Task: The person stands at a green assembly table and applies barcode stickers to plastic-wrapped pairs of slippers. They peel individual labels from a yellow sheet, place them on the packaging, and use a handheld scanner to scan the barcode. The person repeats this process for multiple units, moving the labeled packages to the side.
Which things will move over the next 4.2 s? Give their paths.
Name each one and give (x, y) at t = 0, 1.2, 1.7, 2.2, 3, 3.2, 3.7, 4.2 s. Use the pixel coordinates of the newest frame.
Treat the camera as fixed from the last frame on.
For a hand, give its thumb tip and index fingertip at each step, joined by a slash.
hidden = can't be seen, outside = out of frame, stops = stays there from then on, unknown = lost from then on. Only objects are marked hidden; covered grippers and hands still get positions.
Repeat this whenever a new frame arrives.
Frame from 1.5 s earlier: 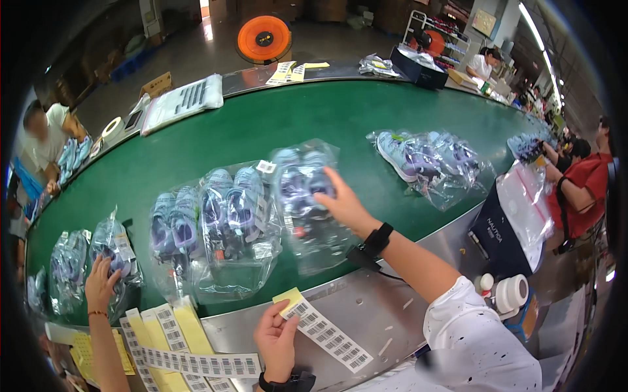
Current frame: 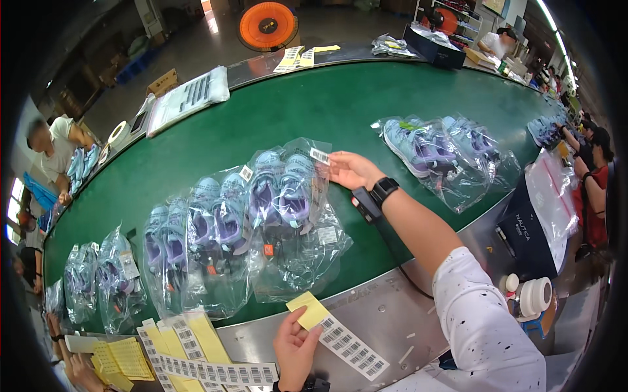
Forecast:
yellow strip of barcode labels: (339, 336) (344, 337) (338, 336) (339, 344) (337, 340) (340, 340) (338, 320) (342, 316)
bagged blue shoes with green tag: (424, 157) (416, 158) (320, 211) (307, 207) stops
white barcode sticker: (320, 156) (269, 146) stops
white barcode sticker: hidden hidden hidden (315, 335) (320, 329) (313, 336) (293, 355) (266, 378)
left hand: (318, 330)/(303, 309) (325, 328)/(317, 312) (319, 330)/(308, 311) (324, 334)/(319, 321) (326, 332)/(324, 320) (331, 329)/(327, 314) (343, 318)/(338, 306) (339, 315)/(333, 305)
right hand: (328, 155)/(326, 157) (434, 140)/(434, 129) (346, 207)/(347, 185) (332, 324)/(329, 318) (335, 316)/(338, 313) (341, 316)/(342, 312) (351, 303)/(352, 303) (357, 296)/(353, 295)

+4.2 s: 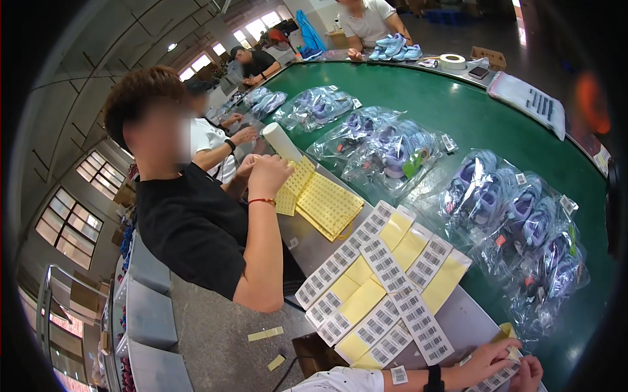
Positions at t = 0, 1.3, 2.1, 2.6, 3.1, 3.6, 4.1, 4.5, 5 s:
yellow strip of barcode labels: (502, 365) (491, 373) (492, 370) (490, 372) (494, 372) (496, 372) (494, 377) stops
bagged pair of blue shoes: hidden hidden hidden hidden hidden (586, 298) (568, 283) stops
white barcode sticker: (514, 355) hidden hidden (590, 235) stops
left hand: (507, 362)/(513, 352) (494, 363)/(504, 342) (492, 361)/(501, 341) (489, 362)/(500, 341) (493, 358)/(502, 342) (494, 363)/(505, 341) (494, 366)/(503, 355) (495, 369)/(503, 359) (499, 368)/(507, 360)
right hand: (523, 364)/(520, 361) (582, 253)/(586, 256) (592, 232)/(592, 231) (570, 228)/(571, 228) unknown

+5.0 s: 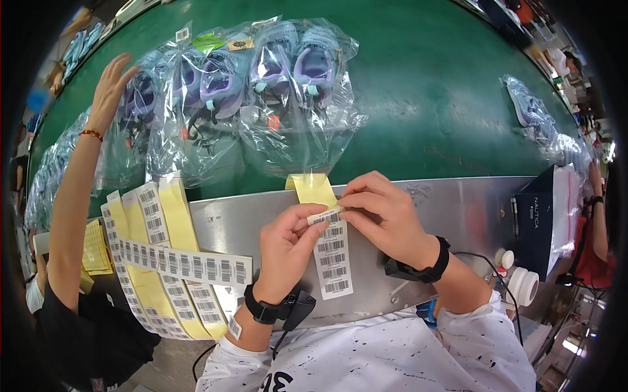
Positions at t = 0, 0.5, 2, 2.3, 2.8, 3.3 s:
yellow strip of barcode labels: (328, 235) (329, 234) (325, 220) (329, 223) (332, 217) (335, 216)
bagged pair of blue shoes: (530, 113) (530, 113) (530, 113) (530, 113) (523, 104) (397, 45)
white barcode sticker: (324, 216) (322, 214) (335, 18) (295, 14) stops
left hand: (322, 224)/(323, 208) (324, 223)/(324, 207) (318, 224)/(303, 193) (317, 225)/(302, 193) (330, 223)/(318, 191) (324, 220)/(315, 194)
right hand: (349, 214)/(350, 206) (356, 220)/(353, 211) (324, 32)/(329, 21) (461, 68)/(461, 65) (517, 121)/(513, 119) (367, 168)/(356, 150)

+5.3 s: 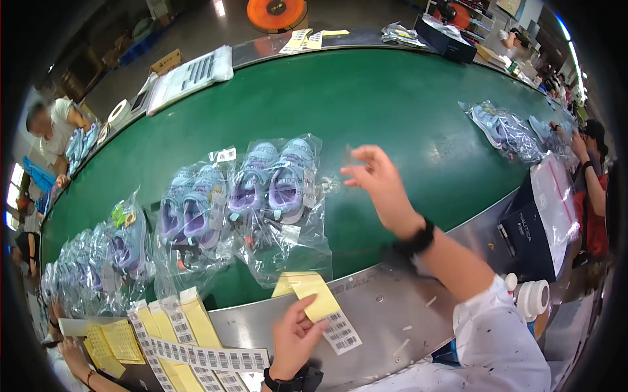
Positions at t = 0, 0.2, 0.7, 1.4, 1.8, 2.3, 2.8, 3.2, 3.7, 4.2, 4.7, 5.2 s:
yellow strip of barcode labels: (322, 306) (328, 306) (333, 302) (334, 301) (336, 301) (330, 304) (330, 305) (330, 295) (319, 293) (317, 286) (333, 290) (338, 287)
bagged pair of blue shoes: (278, 201) (278, 201) (278, 201) (278, 201) (278, 201) (243, 206) (224, 211) stops
bagged blue shoes with green tag: (498, 130) (498, 130) (498, 130) (498, 130) (498, 130) (498, 130) (491, 127) (468, 132) (306, 184) stops
white barcode sticker: (348, 150) (337, 118) (339, 114) (317, 143) (310, 152) (268, 137) (238, 141) stops
white barcode sticker: hidden hidden hidden hidden hidden hidden hidden hidden (321, 304) (335, 278) (338, 103) (328, 119)
left hand: (326, 324)/(313, 297) (331, 326)/(320, 301) (335, 321)/(325, 297) (338, 319)/(329, 295) (336, 317)/(328, 295) (330, 319)/(321, 296) (332, 316)/(317, 293) (335, 316)/(319, 287) (323, 309)/(320, 297) (339, 311)/(324, 288) (340, 315)/(337, 304) (345, 312)/(342, 301)
right hand: (349, 195)/(350, 180) (320, 153)/(335, 131) (326, 150)/(340, 127) (324, 141)/(327, 140) (313, 153)/(321, 149) (258, 194)/(261, 162) (486, 150)/(490, 149) (438, 128)/(436, 129) (337, 299)/(334, 292) (361, 254)/(359, 248) (335, 127)/(341, 109) (332, 116)/(335, 117)

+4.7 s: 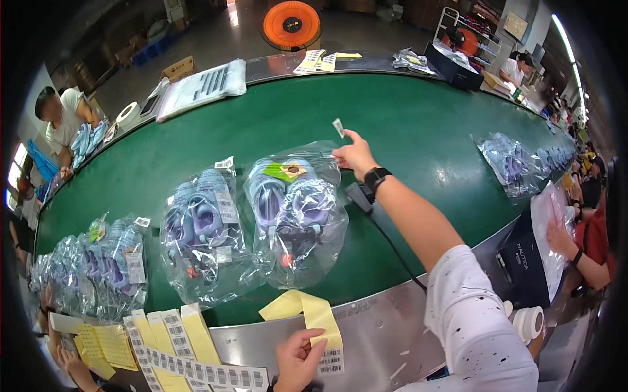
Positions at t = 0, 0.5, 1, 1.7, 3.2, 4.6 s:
yellow strip of barcode labels: (317, 318) (323, 316) (328, 314) (326, 314) (331, 290) (336, 290)
bagged pair of blue shoes: (508, 165) (508, 165) (508, 165) (509, 160) (340, 199) (340, 199)
white barcode sticker: (339, 127) (332, 142) (329, 157) (295, 156) stops
white barcode sticker: hidden hidden hidden hidden (349, 319) (361, 146)
left hand: (322, 343)/(320, 332) (327, 341)/(325, 329) (335, 338)/(333, 330) (331, 335)/(329, 326) (353, 322)/(340, 301) (348, 323)/(339, 306)
right hand: (333, 152)/(341, 133) (332, 140)/(335, 141) (326, 159)/(330, 154) (485, 166)/(488, 166) (370, 309)/(369, 308) (359, 144)/(357, 146)

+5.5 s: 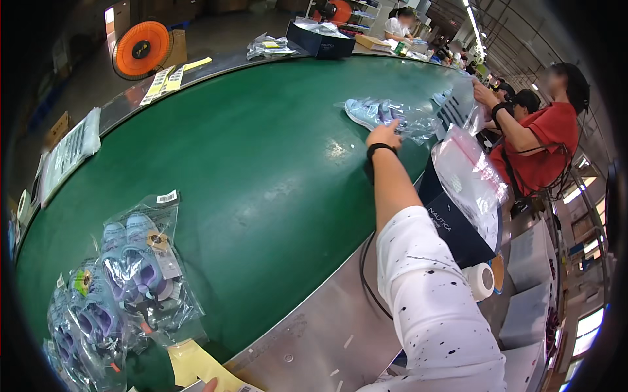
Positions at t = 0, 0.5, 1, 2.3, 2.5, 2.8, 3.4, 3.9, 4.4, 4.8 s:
yellow strip of barcode labels: (201, 367) (198, 368) (204, 366) (217, 354) (217, 345) (210, 342) (211, 338) (208, 340) stops
bagged pair of blue shoes: (383, 118) (351, 136) (187, 261) stops
white barcode sticker: hidden hidden (231, 370) (242, 181) (247, 156) (185, 164) (216, 148) (206, 198) (194, 204) (194, 204)
left hand: outside/(215, 379) (232, 380)/(201, 365) (236, 378)/(221, 368) (253, 371)/(229, 355) (256, 367)/(232, 351) (258, 367)/(234, 353) (263, 363)/(240, 349) (262, 363)/(239, 349) (261, 361)/(240, 350) (262, 361)/(256, 350)
right hand: (373, 133)/(379, 130) (314, 147)/(316, 147) (236, 372)/(229, 365) (257, 349)/(254, 345) (249, 209)/(249, 170) (207, 197)/(193, 167) (221, 163)/(221, 154) (211, 195)/(213, 192) (248, 271)/(249, 271) (272, 345)/(261, 342)

